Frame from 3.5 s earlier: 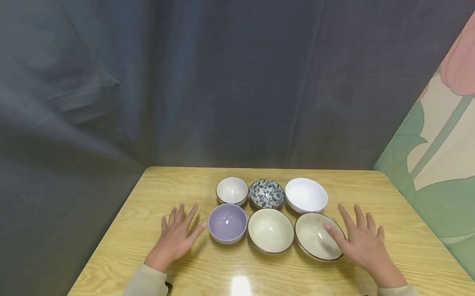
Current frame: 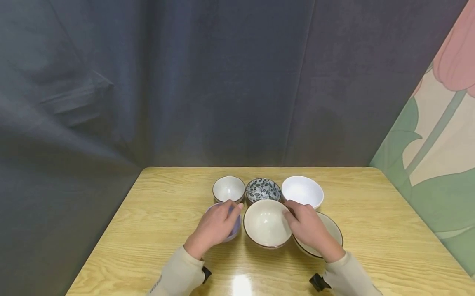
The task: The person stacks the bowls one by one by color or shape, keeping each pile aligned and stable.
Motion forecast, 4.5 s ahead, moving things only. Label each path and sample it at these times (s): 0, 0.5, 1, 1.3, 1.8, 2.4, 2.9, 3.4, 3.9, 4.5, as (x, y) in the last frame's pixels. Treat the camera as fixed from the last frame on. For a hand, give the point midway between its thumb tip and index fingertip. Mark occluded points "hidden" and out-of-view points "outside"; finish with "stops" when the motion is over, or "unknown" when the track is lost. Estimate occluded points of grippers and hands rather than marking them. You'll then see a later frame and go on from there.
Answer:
cream bowl with brown rim: (268, 224) (271, 225) (275, 227) (277, 227) (282, 228) (290, 228) (296, 227) (302, 227) (306, 225) (309, 223)
left hand: (246, 208) (250, 213) (251, 215) (250, 215) (251, 215) (254, 212) (258, 212) (264, 214) (277, 220) (288, 231)
right hand: (287, 210) (290, 208) (294, 211) (297, 211) (302, 212) (310, 212) (316, 212) (322, 213) (327, 213) (330, 213)

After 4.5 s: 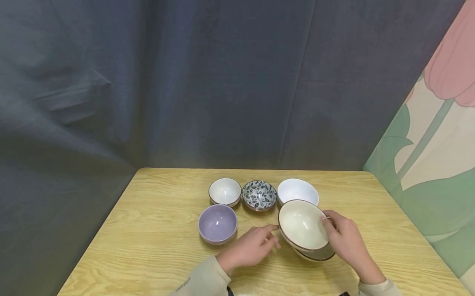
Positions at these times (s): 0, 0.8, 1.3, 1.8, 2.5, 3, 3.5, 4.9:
cream bowl with brown rim: (304, 225) (308, 227) (306, 228) (306, 228) (305, 231) (303, 232) stops
large beige bowl with dark rim: (313, 252) (313, 252) (313, 252) (313, 256) (309, 256) (304, 255) (301, 257) (300, 258)
left hand: (284, 233) (289, 235) (288, 234) (289, 221) (293, 225) (290, 231) (284, 224) (282, 224)
right hand: (326, 216) (330, 217) (327, 218) (325, 218) (327, 220) (324, 221) (322, 223) (321, 224)

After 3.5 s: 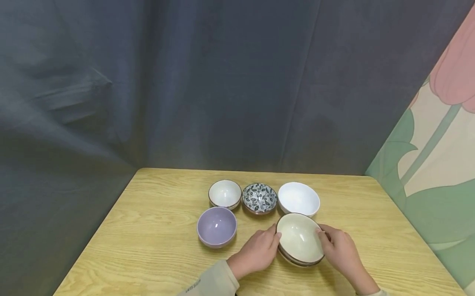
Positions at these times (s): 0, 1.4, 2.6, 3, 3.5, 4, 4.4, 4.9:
plain white bowl: (299, 200) (299, 200) (299, 200) (299, 199) (301, 200) (305, 202) (314, 205) (318, 204)
right hand: (322, 228) (322, 229) (328, 206) (323, 199) (323, 200) (328, 200) (339, 204) (343, 203)

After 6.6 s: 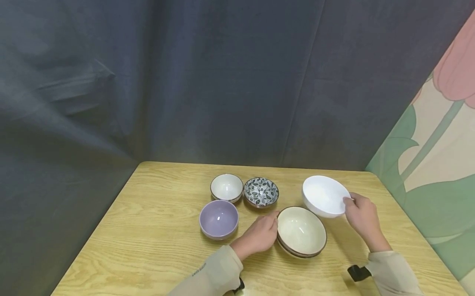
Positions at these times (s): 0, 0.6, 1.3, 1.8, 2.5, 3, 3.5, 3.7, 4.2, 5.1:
plain white bowl: (327, 197) (326, 197) (327, 198) (329, 198) (325, 201) (322, 202) (320, 205) (318, 206) (316, 210) (311, 214)
right hand: (351, 196) (352, 195) (353, 196) (354, 195) (351, 197) (348, 199) (346, 200) (344, 200) (340, 202) (334, 206)

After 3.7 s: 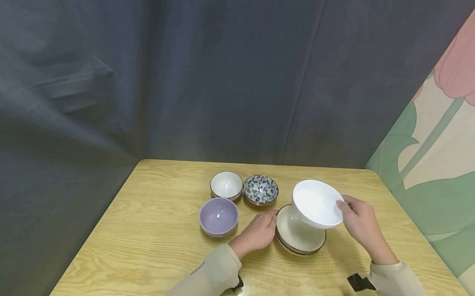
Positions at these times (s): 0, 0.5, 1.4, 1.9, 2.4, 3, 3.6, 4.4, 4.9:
plain white bowl: (318, 204) (315, 208) (310, 212) (308, 214) (304, 216) (302, 221) stops
right hand: (343, 198) (339, 200) (334, 204) (332, 207) (328, 208) (326, 212) stops

